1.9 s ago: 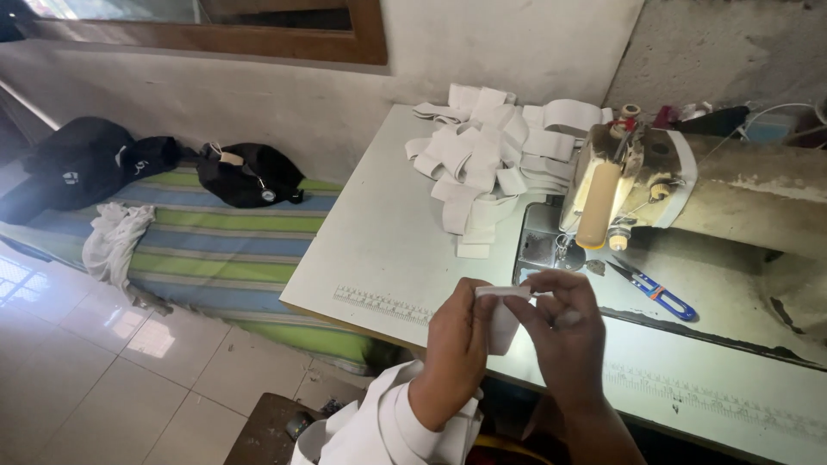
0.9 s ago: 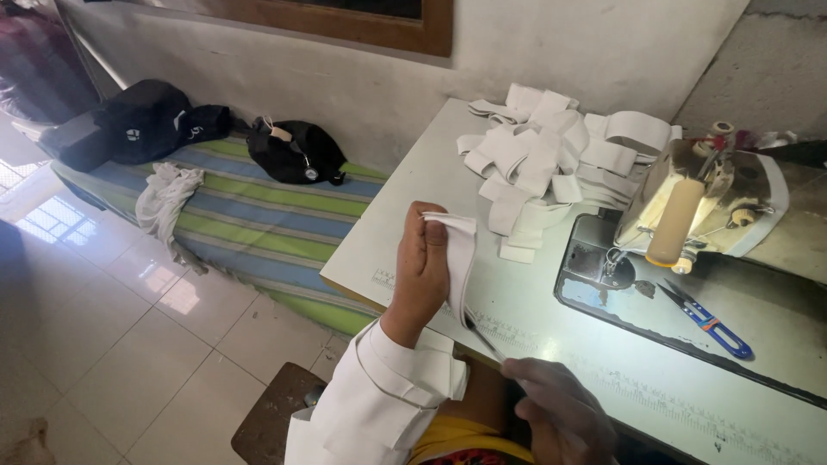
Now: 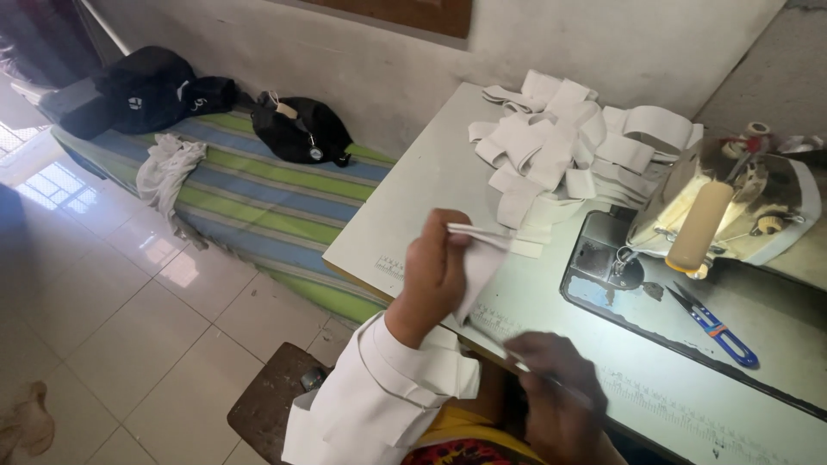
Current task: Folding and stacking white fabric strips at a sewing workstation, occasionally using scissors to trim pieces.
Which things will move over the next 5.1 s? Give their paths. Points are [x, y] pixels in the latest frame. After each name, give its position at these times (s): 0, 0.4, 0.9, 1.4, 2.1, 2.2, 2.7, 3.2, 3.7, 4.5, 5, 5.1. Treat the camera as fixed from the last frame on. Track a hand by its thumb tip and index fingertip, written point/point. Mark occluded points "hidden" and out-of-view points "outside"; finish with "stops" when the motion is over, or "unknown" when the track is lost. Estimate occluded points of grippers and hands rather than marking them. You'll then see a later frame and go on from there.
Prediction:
white elastic fabric loop: [478, 265] [461, 254] [490, 277] [487, 287] [483, 294] [485, 296] [491, 312] [449, 304] [478, 326] [600, 95] stops
white elastic fabric loop: hidden hidden hidden hidden hidden hidden hidden hidden hidden [437, 313] [547, 338] [538, 345]
pen with black tip: [532, 368] [539, 372] [541, 360] [547, 371] [590, 361] [586, 359] [572, 356] hidden hidden hidden [578, 314] [579, 320]
bunch of white elastic loops: [381, 394] [376, 391] [380, 399] [384, 401] [412, 398] [410, 395] [412, 394] [401, 399] [369, 390] [375, 391] [381, 400] [387, 398]
left hand: [455, 232]/[468, 234] [436, 211]/[453, 219] [468, 239]/[479, 241] [470, 251]/[483, 256] [485, 250]/[490, 236] [489, 250]/[492, 237] [504, 266]/[505, 242] [467, 251]/[475, 242] [402, 255]/[415, 244] [508, 234]/[526, 225] [526, 299]/[511, 276] [526, 298]/[517, 271]
right hand: [532, 374]/[531, 360] [576, 434]/[574, 411] [528, 359]/[524, 345] [548, 371]/[553, 363] [594, 376]/[591, 366] [588, 370]/[587, 363] [561, 370]/[567, 365] [618, 388]/[614, 380] [505, 315]/[502, 298] [477, 321]/[488, 324] [539, 316]/[540, 301] [540, 313]/[542, 316]

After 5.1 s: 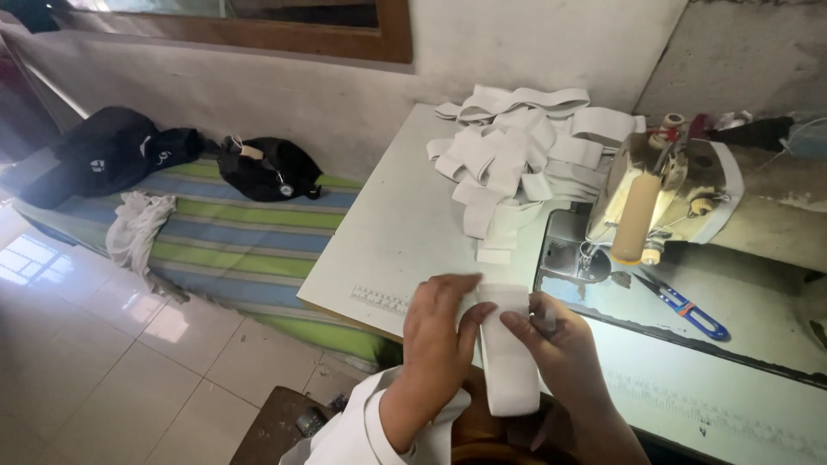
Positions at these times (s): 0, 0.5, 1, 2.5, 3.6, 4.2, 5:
white elastic fabric loop: [508, 349] [502, 351] [472, 273] [521, 326] [443, 278] [432, 289] [435, 289]
pen with black tip: [545, 318] [528, 345] [630, 322] [606, 328] [504, 382] [556, 419] [535, 403]
bunch of white elastic loops: [364, 429] [362, 425] [341, 420] [390, 430] [354, 430] stops
left hand: [488, 305]/[476, 280] [493, 292]/[490, 298] [352, 235]/[356, 230] [514, 308]/[524, 302] [416, 243]/[429, 245] [402, 254]/[418, 256] [403, 257]/[424, 253]
right hand: [507, 316]/[510, 319] [498, 334]/[515, 329] [585, 312]/[580, 312] [531, 315]/[540, 313] [506, 393]/[503, 374] [558, 428]/[555, 412] [556, 437]/[554, 412]

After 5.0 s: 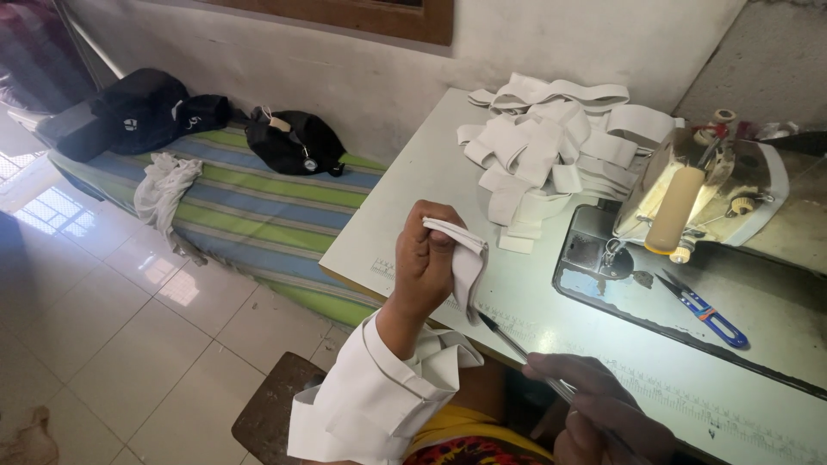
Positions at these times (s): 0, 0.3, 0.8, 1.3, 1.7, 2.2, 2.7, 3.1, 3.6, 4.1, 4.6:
white elastic fabric loop: [467, 265] [471, 265] [500, 273] [488, 273] [488, 279] [487, 291] [490, 299] [459, 300] [475, 282] [663, 117] [663, 117]
white elastic fabric loop: hidden hidden hidden hidden hidden hidden hidden hidden hidden [433, 349] [522, 297]
pen with black tip: [556, 384] [558, 384] [548, 343] [538, 325] [555, 336] [585, 363] [557, 364] [610, 410] [534, 329] [444, 331] [598, 314]
bunch of white elastic loops: [377, 390] [379, 390] [376, 397] [389, 398] [394, 398] [399, 396] [406, 393] [405, 395] [393, 374] [364, 373] [363, 392]
left hand: [440, 229]/[458, 229] [446, 226]/[464, 228] [484, 238]/[493, 242] [468, 241]/[480, 243] [463, 241]/[475, 244] [481, 241]/[485, 231] [496, 254]/[494, 239] [475, 245]/[481, 241] [392, 251]/[400, 242] [451, 164]/[471, 158] [518, 296]/[540, 259]
right hand: [572, 419]/[576, 392] [584, 427]/[575, 399] [537, 337]/[519, 318] [534, 322]/[529, 318] [560, 331]/[554, 334] [574, 360]/[572, 355] [541, 359]/[540, 352] [586, 365]/[584, 361] [513, 278]/[513, 258] [440, 345]/[445, 354] [552, 293]/[548, 297]

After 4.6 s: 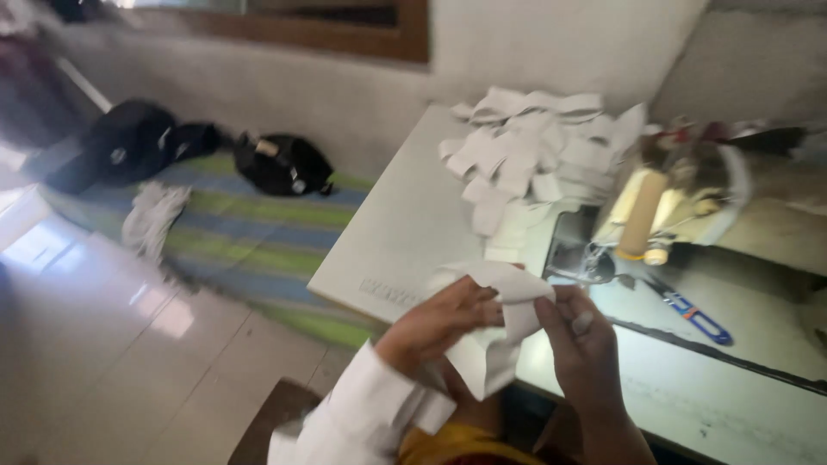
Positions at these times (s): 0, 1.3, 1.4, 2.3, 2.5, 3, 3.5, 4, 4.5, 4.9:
white elastic fabric loop: [507, 310] [474, 278] [476, 278] [494, 316] [524, 330] [528, 324] [482, 297] [426, 253] [456, 276] [435, 271]
pen with black tip: [580, 322] [572, 335] [593, 333] [570, 364] [601, 330] [603, 339] [574, 363] [540, 391] [501, 358] [533, 387]
bunch of white elastic loops: [355, 416] [374, 393] [361, 396] [387, 405] [418, 419] [419, 421] [420, 421] [364, 407] stops
left hand: [501, 310]/[522, 271] [368, 226]/[361, 233] [361, 224]/[353, 234] [478, 266]/[480, 258] [499, 298]/[519, 291] [522, 310]/[531, 306] [457, 267]/[472, 275] [397, 211]/[408, 216] [431, 241]/[440, 241] [409, 235]/[419, 237]
right hand: [535, 305]/[531, 308] [563, 337]/[570, 332] [582, 331]/[586, 333] [548, 342]/[531, 343] [538, 316]/[550, 316] [542, 320]/[556, 318] [493, 345]/[501, 338] [546, 402]/[538, 385] [486, 350]/[481, 343] [523, 378]/[515, 372]

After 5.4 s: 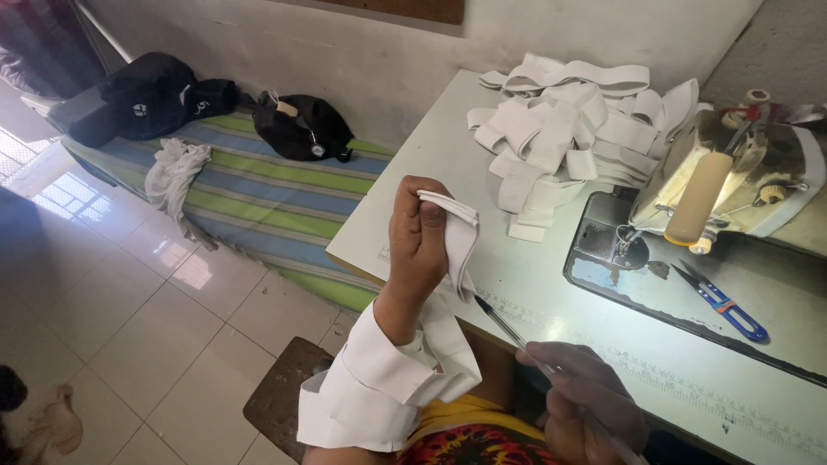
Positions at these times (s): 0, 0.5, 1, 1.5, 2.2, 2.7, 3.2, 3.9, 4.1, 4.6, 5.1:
white elastic fabric loop: [460, 242] [468, 241] [474, 244] [476, 245] [505, 269] [486, 275] [483, 294] [473, 294] [484, 350] [575, 46] [570, 71]
pen with black tip: [553, 376] [549, 372] [549, 373] [548, 373] [556, 320] [601, 350] [580, 350] [646, 348] [524, 308] [505, 292] [646, 300]
bunch of white elastic loops: [381, 377] [383, 376] [387, 375] [384, 378] [381, 386] [401, 384] [419, 382] [418, 375] [411, 376] [381, 365] [373, 374]
left hand: [430, 199]/[446, 204] [443, 200]/[455, 205] [450, 197]/[459, 202] [453, 200]/[462, 205] [480, 229]/[489, 229] [481, 222]/[486, 216] [487, 244]/[492, 229] [479, 244]/[483, 237] [495, 298]/[499, 293] [461, 185]/[482, 188] [550, 289]/[541, 308]
right hand: [559, 398]/[562, 382] [550, 388]/[555, 379] [559, 402]/[564, 388] [549, 388]/[554, 379] [540, 311]/[532, 306] [601, 367]/[601, 346] [567, 358]/[572, 342] [596, 369]/[592, 367] [508, 323]/[514, 303] [480, 299]/[480, 272] [605, 269]/[599, 280]

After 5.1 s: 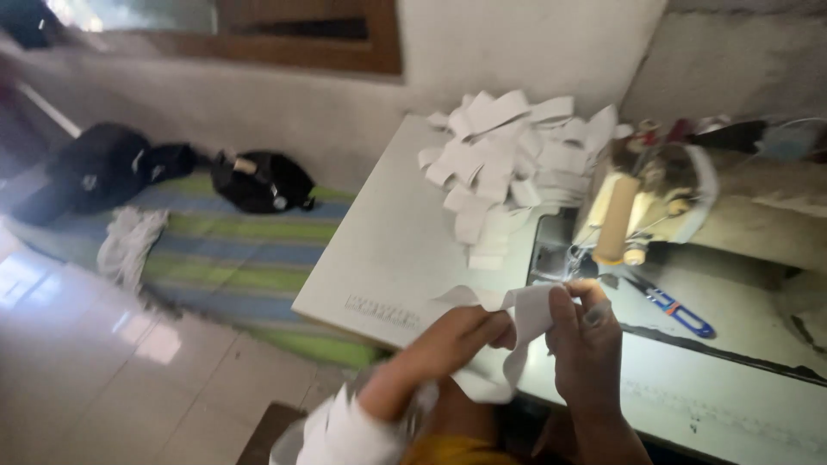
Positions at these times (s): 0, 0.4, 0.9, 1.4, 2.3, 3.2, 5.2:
white elastic fabric loop: [517, 325] [501, 354] [466, 284] [493, 288] [505, 338] [417, 277] [437, 272]
pen with black tip: [593, 314] [564, 340] [583, 334] [636, 330] [569, 348] [493, 387] [492, 354]
bunch of white elastic loops: [346, 433] [373, 418] [367, 409] [359, 407] [386, 440] [355, 454] outside
left hand: [507, 317]/[503, 336] [516, 309]/[509, 291] [363, 236]/[361, 236] [378, 255]/[386, 250] [484, 321]/[511, 322] [385, 256]/[399, 257] [411, 251]/[418, 243]
right hand: [552, 291]/[549, 301] [531, 320]/[532, 318] [557, 337]/[556, 330] [612, 318]/[622, 300] [515, 326]/[522, 320] [478, 394]/[467, 375] [501, 364]/[488, 359]

